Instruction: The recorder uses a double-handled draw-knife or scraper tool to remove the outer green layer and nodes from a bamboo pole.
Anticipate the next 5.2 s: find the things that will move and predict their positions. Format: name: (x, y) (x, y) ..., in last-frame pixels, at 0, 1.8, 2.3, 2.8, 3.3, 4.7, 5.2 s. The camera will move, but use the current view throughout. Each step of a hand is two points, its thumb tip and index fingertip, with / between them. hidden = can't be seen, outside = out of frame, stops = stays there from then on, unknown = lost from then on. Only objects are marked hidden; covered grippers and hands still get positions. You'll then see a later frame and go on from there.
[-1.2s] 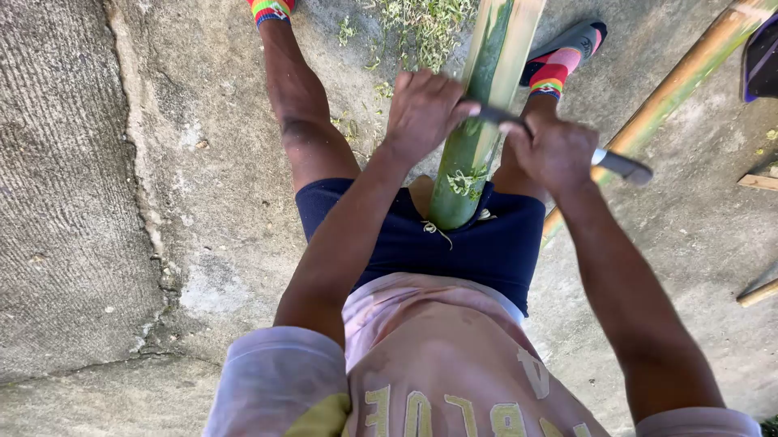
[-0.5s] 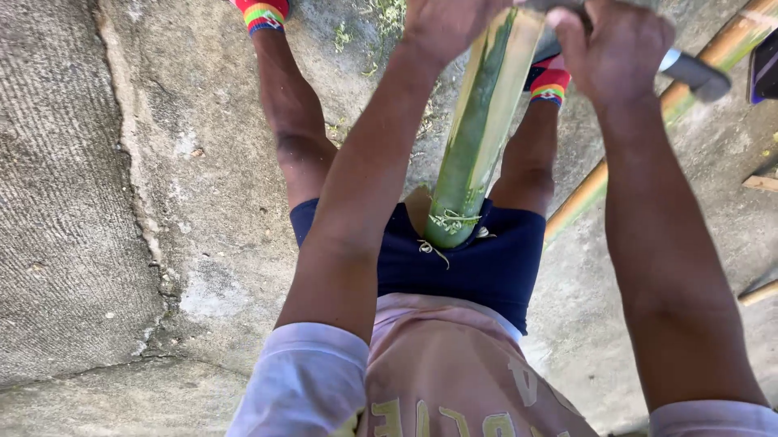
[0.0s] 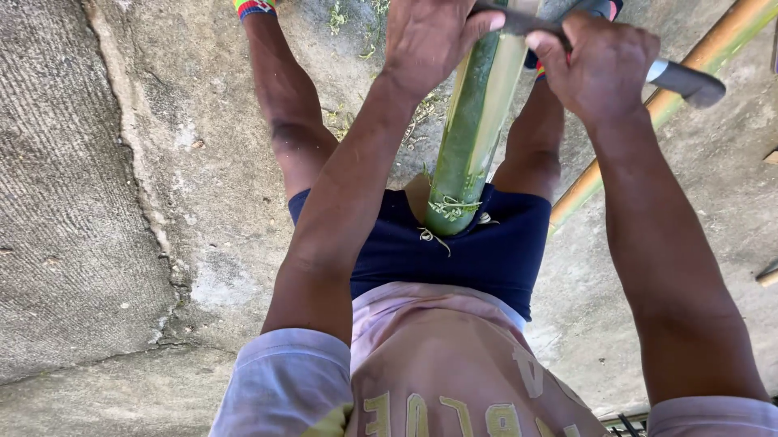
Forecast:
long knife with dark handle: (565, 36) (566, 44) (512, 202) (553, 51) (543, 58) (706, 58) (565, 82)
right hand: (542, 47)/(573, 57) (536, 56)/(568, 64) (483, 198)/(512, 204) (530, 62)/(552, 73) (520, 65)/(543, 61) (566, 38)/(584, 37) (540, 88)/(577, 99)

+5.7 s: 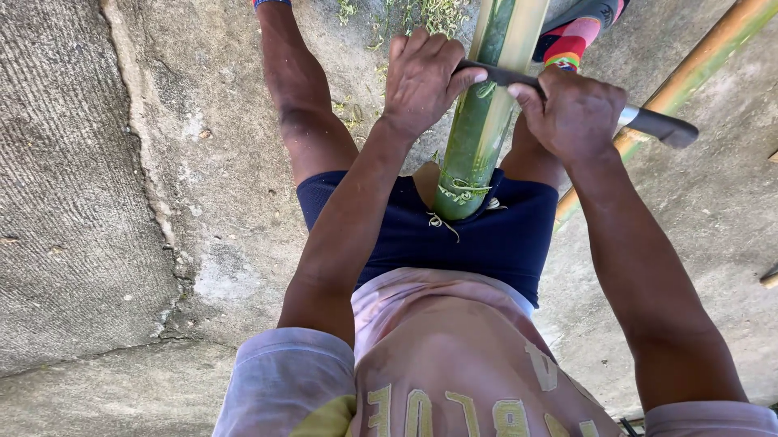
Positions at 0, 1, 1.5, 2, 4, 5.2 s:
long knife with dark handle: (547, 89) outside (580, 26) (567, 53) (580, 26) (559, 93)
right hand: (515, 92)/(551, 102) (559, 21)/(589, 34) unknown

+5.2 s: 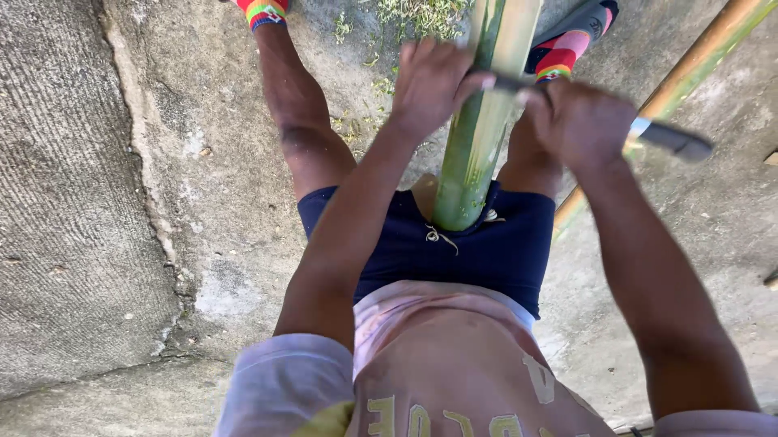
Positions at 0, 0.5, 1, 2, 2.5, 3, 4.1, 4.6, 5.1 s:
long knife with dark handle: (557, 100) (566, 74) (576, 46) (564, 118) outside (585, 18) (495, 215) outside (543, 25)

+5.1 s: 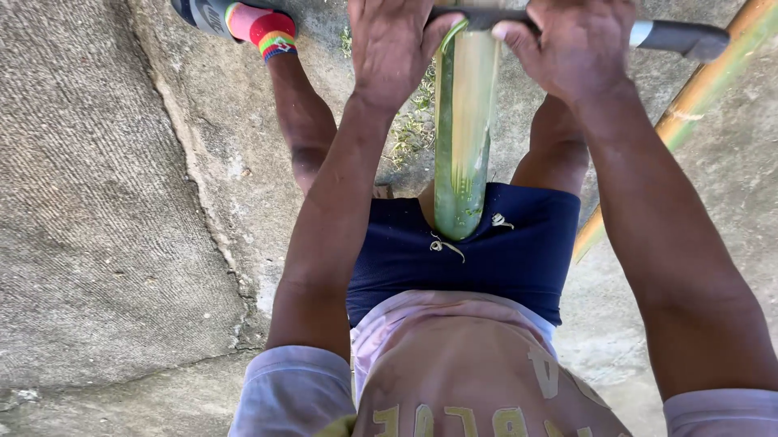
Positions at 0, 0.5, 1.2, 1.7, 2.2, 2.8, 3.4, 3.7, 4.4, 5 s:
long knife with dark handle: (541, 23) (528, 161) (529, 164) outside (527, 41) (535, 1) outside outside outside outside
right hand: (510, 39)/(542, 32) (484, 166)/(523, 165) (496, 162)/(522, 158) outside (491, 51)/(534, 34) (495, 22)/(541, 18) (503, 18)/(544, 13) (505, 15)/(545, 6) (506, 13)/(554, 12) (516, 18)/(559, 6)

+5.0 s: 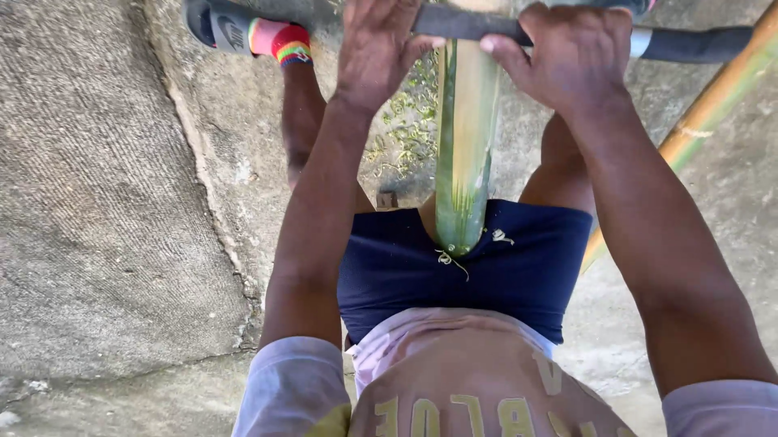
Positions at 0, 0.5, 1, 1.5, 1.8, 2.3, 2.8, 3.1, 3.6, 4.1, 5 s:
long knife with dark handle: (541, 32) (541, 31) (544, 60) (530, 221) (540, 195) (538, 100) (521, 97) (517, 88) (520, 91) (545, 111) (532, 155)
partly scraped green bamboo pole: (467, 124) (467, 124) (467, 124) (467, 124) (467, 124) (467, 124) (499, 101) (496, 81) (493, 78) (489, 67) (489, 67)
left hand: (443, 54)/outside (441, 48)/outside (443, 67)/(421, 1) (457, 217)/(441, 176) (468, 195)/(454, 153) (472, 106)/(445, 52) (506, 169)/(494, 153) (507, 175)/(481, 160) (518, 180)/(463, 153) (478, 132)/(468, 80) (448, 160)/(437, 154)
right hand: (500, 64)/(538, 55) (496, 58)/(537, 53) (484, 72)/(528, 69) (491, 223)/(524, 218) (503, 201)/(535, 199) (504, 106)/(532, 107) (481, 120)/(528, 98) (482, 128)/(509, 108) (488, 127)/(503, 98) (512, 124)/(538, 103) (575, 144)/(582, 145)

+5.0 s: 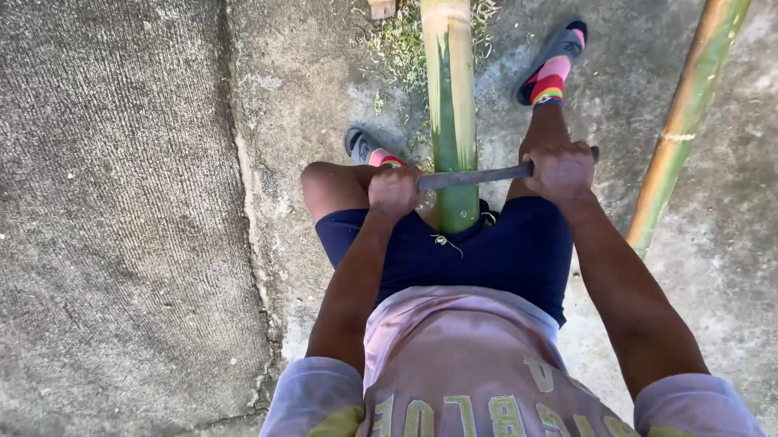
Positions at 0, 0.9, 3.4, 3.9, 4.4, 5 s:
long knife with dark handle: (492, 175) (466, 62) (458, 30) (445, 24) (465, 43) (484, 149)
left hand: (422, 183)/(413, 179) (387, 70)/(378, 74) (397, 39)/(387, 34) unknown
right hand: (527, 163)/(533, 163) (515, 55)/(515, 55) unknown

